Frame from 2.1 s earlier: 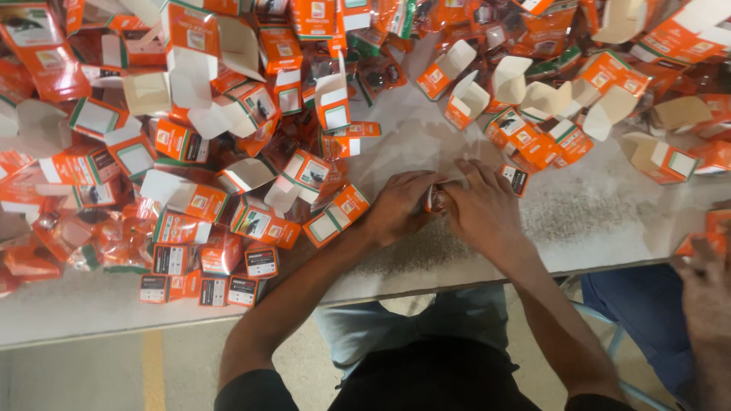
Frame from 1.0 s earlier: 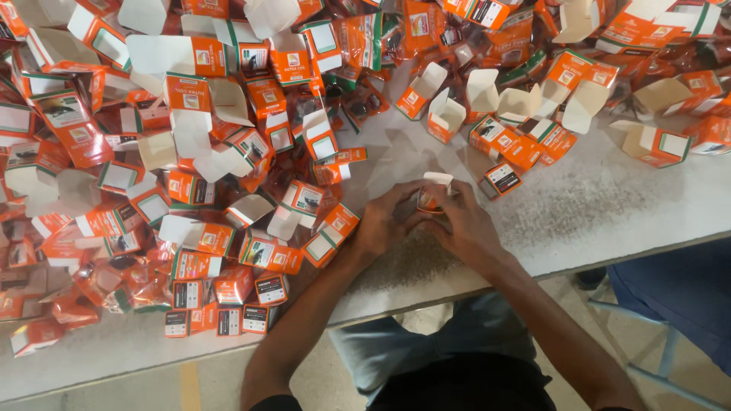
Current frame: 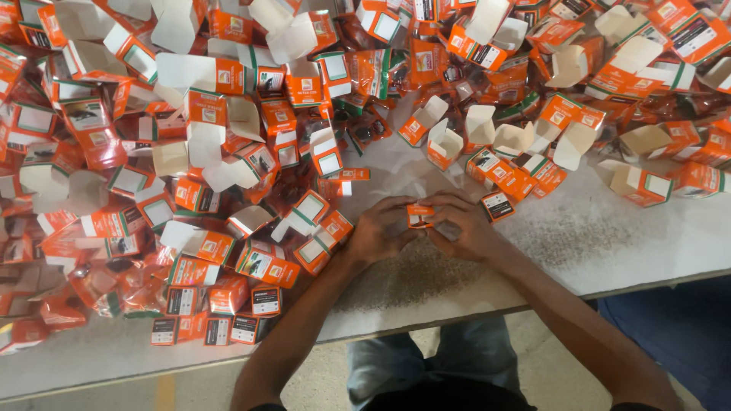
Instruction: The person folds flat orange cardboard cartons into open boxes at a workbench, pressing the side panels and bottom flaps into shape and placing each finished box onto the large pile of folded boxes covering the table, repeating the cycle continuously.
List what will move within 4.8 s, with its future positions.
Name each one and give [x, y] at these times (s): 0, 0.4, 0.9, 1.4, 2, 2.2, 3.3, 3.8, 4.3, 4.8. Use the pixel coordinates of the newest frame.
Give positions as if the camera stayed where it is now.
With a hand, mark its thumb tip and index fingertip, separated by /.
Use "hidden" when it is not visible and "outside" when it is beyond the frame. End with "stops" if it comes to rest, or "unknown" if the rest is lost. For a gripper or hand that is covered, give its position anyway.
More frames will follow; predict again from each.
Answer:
small orange carton: [420, 215] [420, 218] [420, 222] [451, 209] [488, 181] stops
small orange carton: [323, 241] [323, 241] [323, 241] [323, 241] [393, 251] [371, 276] [419, 228] [415, 228] [411, 227] [406, 229]
small orange carton: hidden hidden hidden hidden [368, 211] [363, 225] [329, 238] stops
small orange carton: [304, 215] [304, 215] [304, 215] [304, 215] [373, 236] [453, 184] stops
orange and green plastic pouch: hidden hidden hidden hidden [328, 224] [328, 224] [466, 219] [435, 217] [436, 222] [429, 230]
left hand: [420, 237]/[419, 209] [415, 239]/[413, 219] [410, 242]/[411, 226] [402, 246]/[408, 222] [383, 292]/[355, 268] [404, 312]/[360, 272] [421, 254]/[408, 213] [429, 258]/[417, 220] [429, 261]/[422, 223] [437, 260]/[426, 222]
right hand: [429, 232]/[428, 217] [433, 239]/[424, 216] [424, 237]/[420, 224] [456, 229]/[455, 214] [401, 267]/[405, 235] [402, 284]/[403, 260] [459, 230]/[475, 203] [443, 254]/[443, 229] [446, 244]/[447, 225] [440, 249]/[432, 226]

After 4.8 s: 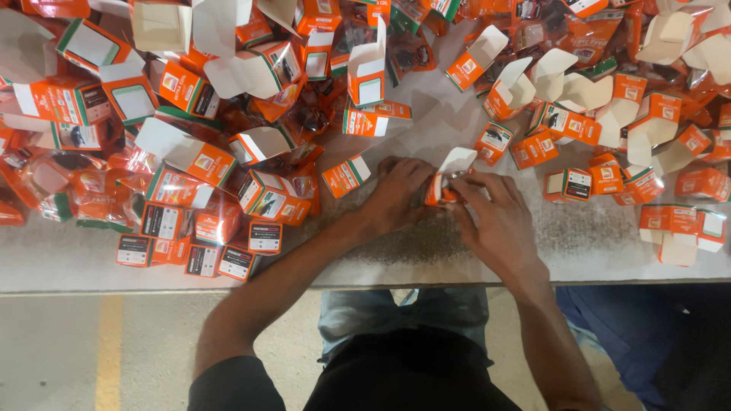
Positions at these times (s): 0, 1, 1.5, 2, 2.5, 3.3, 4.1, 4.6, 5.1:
small orange carton: [445, 185] [451, 192] [448, 193] [441, 197] [442, 196] [446, 199] [439, 207] stops
orange and green plastic pouch: [452, 187] [453, 195] [450, 195] [439, 198] [438, 198] hidden hidden hidden hidden
left hand: [440, 217]/[439, 175] [444, 222]/[441, 175] [440, 223]/[437, 179] [434, 223]/[433, 179] [428, 218]/[428, 170] [423, 216]/[438, 193] [405, 226]/[429, 215] [421, 229]/[428, 214] [409, 234]/[430, 220]
right hand: [454, 208]/[453, 182] [453, 209]/[461, 181] [454, 194]/[460, 190] [444, 211]/[442, 189] [428, 230]/[449, 189] [430, 224]/[442, 196] [439, 231]/[449, 213] [441, 224]/[440, 214] [432, 227]/[439, 217]

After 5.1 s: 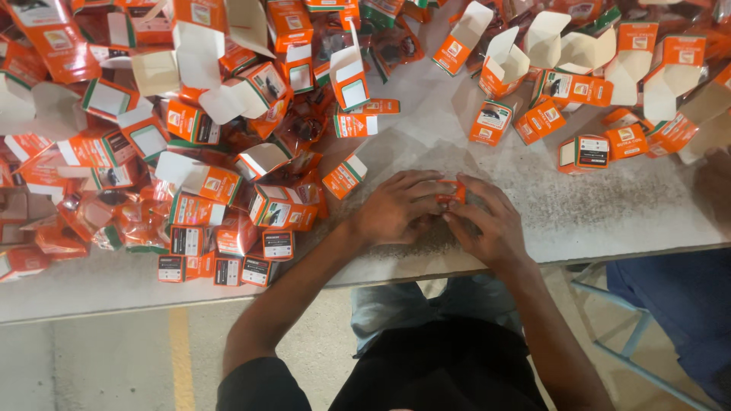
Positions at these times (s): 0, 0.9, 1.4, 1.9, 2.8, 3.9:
small orange carton: [451, 193] [565, 142] stops
small orange carton: [344, 177] [390, 244] [430, 161] [443, 158] [450, 156] [449, 154]
orange and green plastic pouch: hidden hidden [496, 84] [467, 142] [441, 174] [438, 169]
left hand: [426, 226]/[445, 209] [410, 260]/[411, 236] [432, 184]/[426, 139] [443, 188]/[432, 123] [442, 189]/[454, 130] [440, 191]/[444, 139]
right hand: [448, 215]/[453, 205] [321, 154]/[295, 127] [488, 83]/[496, 54] [466, 147]/[476, 125] [450, 194]/[453, 156] [444, 196]/[449, 167]

